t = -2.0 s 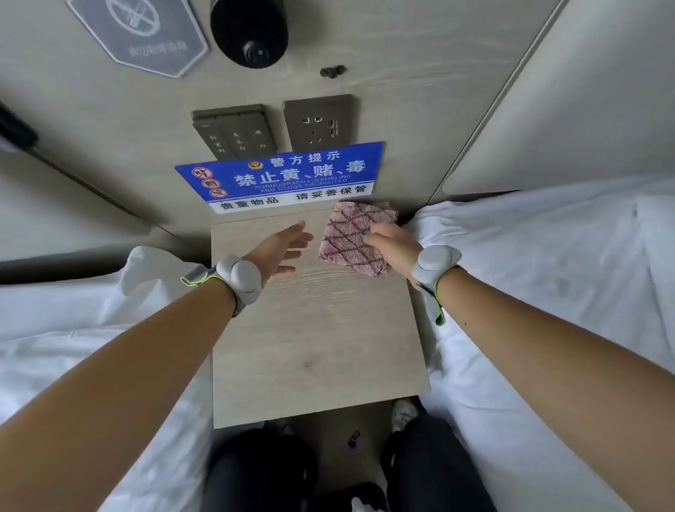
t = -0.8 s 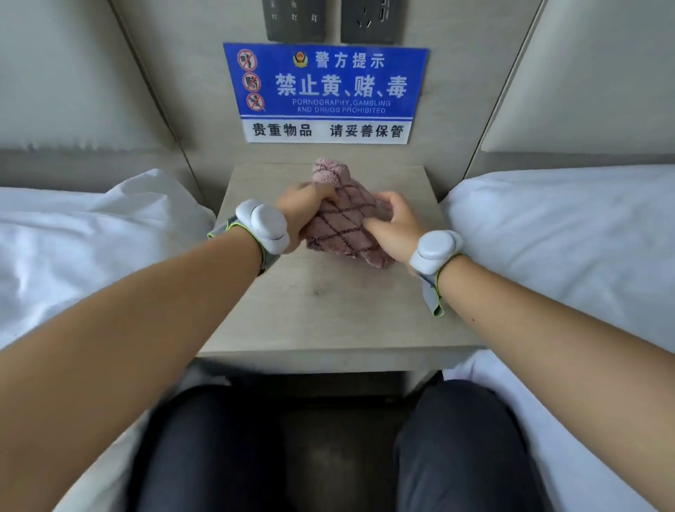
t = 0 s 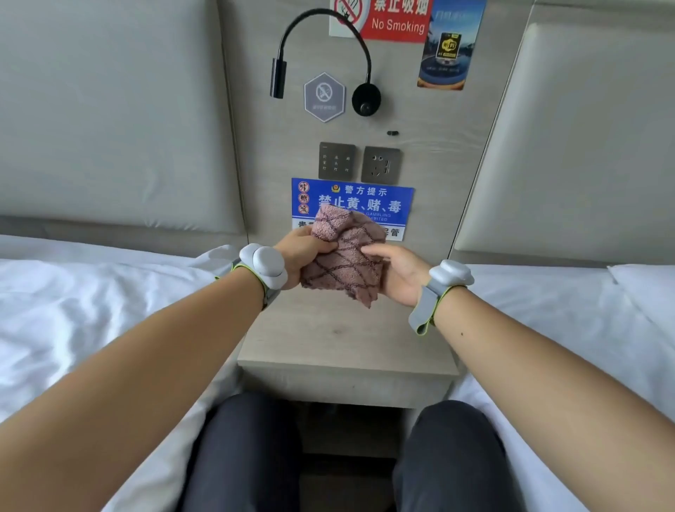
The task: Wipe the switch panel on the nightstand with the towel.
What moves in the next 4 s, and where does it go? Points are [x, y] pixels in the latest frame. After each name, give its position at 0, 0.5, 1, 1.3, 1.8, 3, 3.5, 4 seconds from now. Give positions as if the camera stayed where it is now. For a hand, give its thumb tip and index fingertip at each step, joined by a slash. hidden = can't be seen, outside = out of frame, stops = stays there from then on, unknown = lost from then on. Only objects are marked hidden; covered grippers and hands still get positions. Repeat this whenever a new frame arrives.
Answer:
pink towel with purple diamond pattern: [344, 253] [341, 243] [334, 228] [329, 206] [340, 175] [338, 159] [337, 158] [333, 164]
left hand: [335, 250]/[340, 241] [327, 238]/[332, 235] [302, 224]/[321, 218] [321, 187]/[314, 193] [327, 174]/[321, 170] [316, 160]/[311, 155] [317, 157]/[324, 147] [318, 162]/[323, 152]
right hand: [361, 255]/[353, 249] [353, 237]/[350, 231] [354, 230]/[344, 219] [355, 176]/[350, 197] [346, 172]/[362, 163] [354, 158]/[353, 160] [353, 164]/[349, 147] [346, 170]/[341, 155]

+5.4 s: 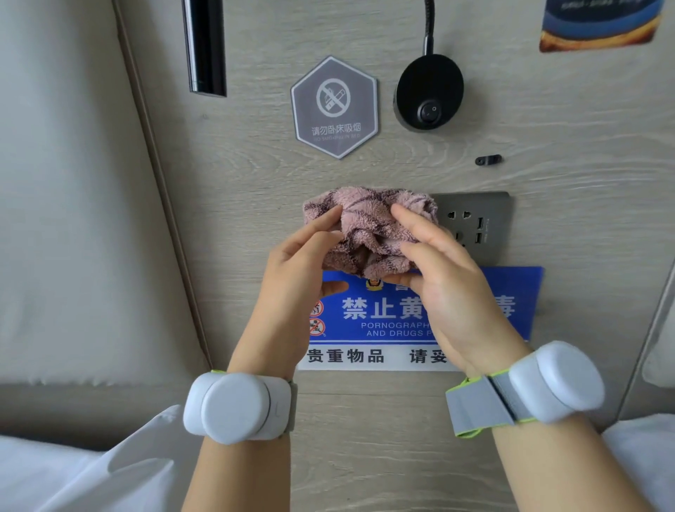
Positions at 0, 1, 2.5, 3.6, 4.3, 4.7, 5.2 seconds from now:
pink towel with purple diamond pattern: [369, 230] [366, 255] [369, 251] [371, 248] [367, 256] [360, 293] [368, 295]
left hand: [336, 234]/[346, 206] [332, 243]/[348, 231] [334, 243]/[348, 236] [337, 241]/[352, 227] [336, 245]/[349, 229] [333, 271]/[349, 262] [348, 289]/[334, 290]
right hand: [403, 243]/[387, 207] [413, 261]/[385, 233] [418, 259]/[395, 219] [409, 247]/[397, 213] [404, 253]/[390, 218] [390, 283]/[375, 271] [407, 263]/[405, 287]

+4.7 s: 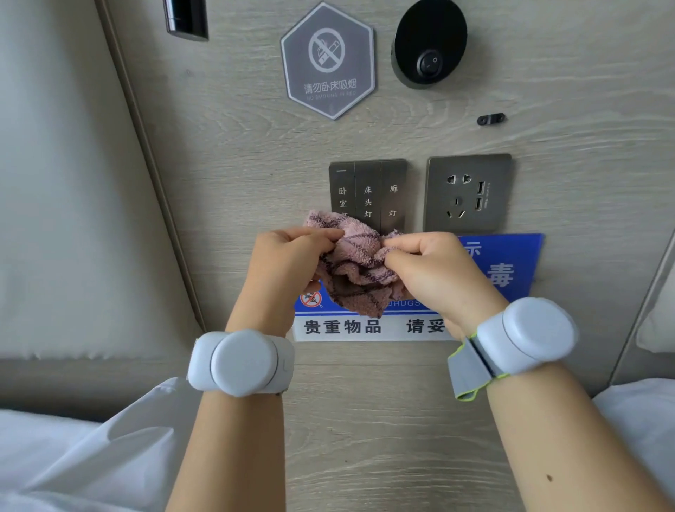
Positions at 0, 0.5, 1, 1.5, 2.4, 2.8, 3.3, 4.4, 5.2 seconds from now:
pink towel with purple diamond pattern: [356, 262] [364, 264] [358, 268] [370, 268] [369, 268] [364, 269] [324, 237] [308, 201] [306, 223]
left hand: [329, 240]/[345, 230] [345, 259]/[330, 259] [333, 241]/[305, 256] [347, 242]/[322, 258] [346, 240]/[325, 257] [346, 240]/[322, 257] [306, 200]/[292, 203] [301, 207]/[302, 160] [305, 227]/[314, 190]
right hand: [387, 252]/[371, 241] [404, 230]/[403, 256] [386, 248]/[384, 238] [414, 242]/[398, 237] [422, 246]/[395, 242] [417, 247]/[391, 249] [368, 243]/[348, 227] [338, 243]/[320, 217] [331, 265]/[301, 250]

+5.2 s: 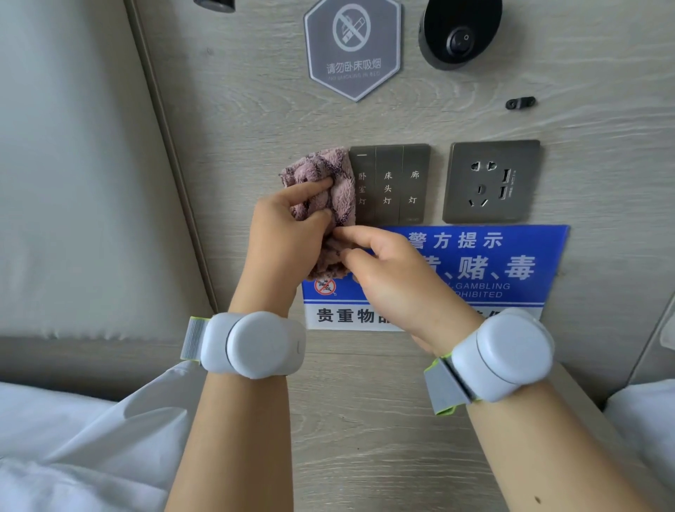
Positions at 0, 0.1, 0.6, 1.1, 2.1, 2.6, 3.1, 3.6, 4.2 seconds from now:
pink towel with purple diamond pattern: [325, 208] [325, 206] [327, 205] [329, 212] [329, 230] [330, 225] [336, 240] [359, 246] [388, 244]
left hand: [323, 212]/[333, 174] [323, 205]/[334, 173] [324, 189]/[334, 169] [327, 201]/[333, 176] [329, 220]/[337, 201] [330, 212]/[335, 197] [338, 214]/[339, 214] [332, 206]/[310, 202] [363, 212]/[339, 217]
right hand: [350, 250]/[319, 235] [350, 245]/[322, 227] [337, 242]/[328, 256] [333, 233]/[337, 270] [327, 254]/[338, 283] [331, 246]/[345, 275] [349, 258]/[360, 274] [394, 244]/[433, 254] [428, 222]/[456, 242]

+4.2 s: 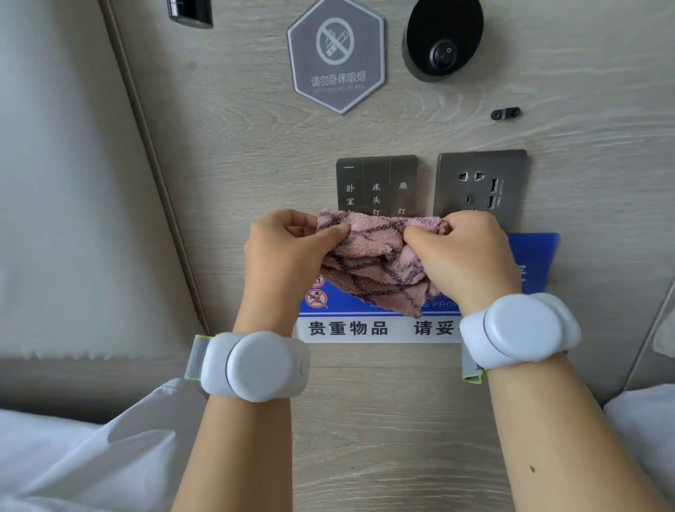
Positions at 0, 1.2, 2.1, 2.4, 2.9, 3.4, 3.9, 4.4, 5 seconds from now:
pink towel with purple diamond pattern: [378, 257] [415, 167] [429, 177] [429, 198] [428, 206] [427, 208] [420, 226] [413, 237] [405, 213]
left hand: [351, 225]/[327, 229] [405, 214]/[390, 218] [415, 232]/[409, 232] [417, 249]/[411, 255] [417, 253]/[409, 256] [412, 254]/[405, 258] [400, 266]/[397, 270] [384, 261]/[373, 255] [364, 208]/[367, 221]
right hand: [417, 233]/[446, 253] [430, 176]/[435, 123] [435, 192]/[425, 148] [440, 208]/[425, 176] [431, 208]/[423, 181] [430, 215]/[424, 186] [415, 228]/[418, 207] [422, 223]/[426, 232] [459, 176]/[470, 192]

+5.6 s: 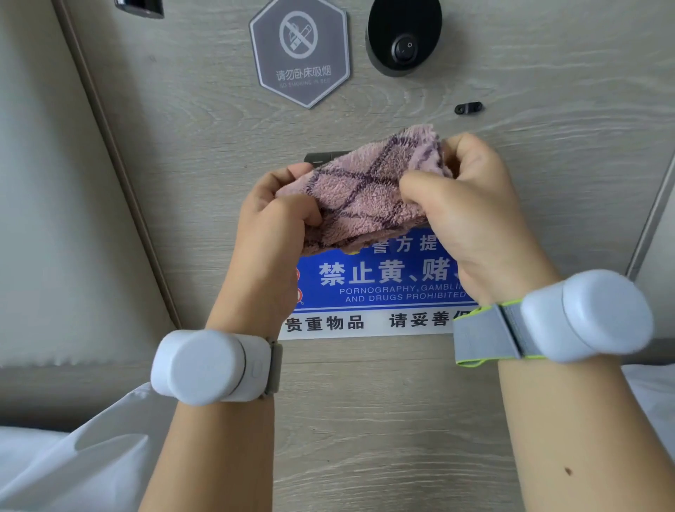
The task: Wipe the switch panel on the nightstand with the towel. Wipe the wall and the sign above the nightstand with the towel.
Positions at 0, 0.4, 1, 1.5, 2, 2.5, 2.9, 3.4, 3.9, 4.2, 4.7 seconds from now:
pink towel with purple diamond pattern: [364, 190] [357, 195] [369, 189] [366, 184] [361, 151] [348, 152] [346, 161] [328, 155] [330, 150] [372, 147] [453, 147]
left hand: [314, 225]/[318, 178] [303, 229]/[307, 166] [303, 175]/[288, 163] [302, 163]/[291, 170] [318, 162]/[312, 137] [331, 186]/[302, 117] [317, 198]/[313, 134] [300, 189]/[308, 148] [299, 164]/[314, 155] [333, 158]/[354, 148] [420, 150]/[430, 145]
right hand: [400, 187]/[414, 165] [354, 201]/[382, 151] [354, 186]/[390, 159] [392, 151]/[397, 152] [410, 154]/[409, 144] [393, 174]/[377, 129] [391, 182]/[369, 137] [363, 163]/[341, 156] [380, 160]/[358, 153] [431, 154]/[400, 146] [515, 137]/[477, 145]

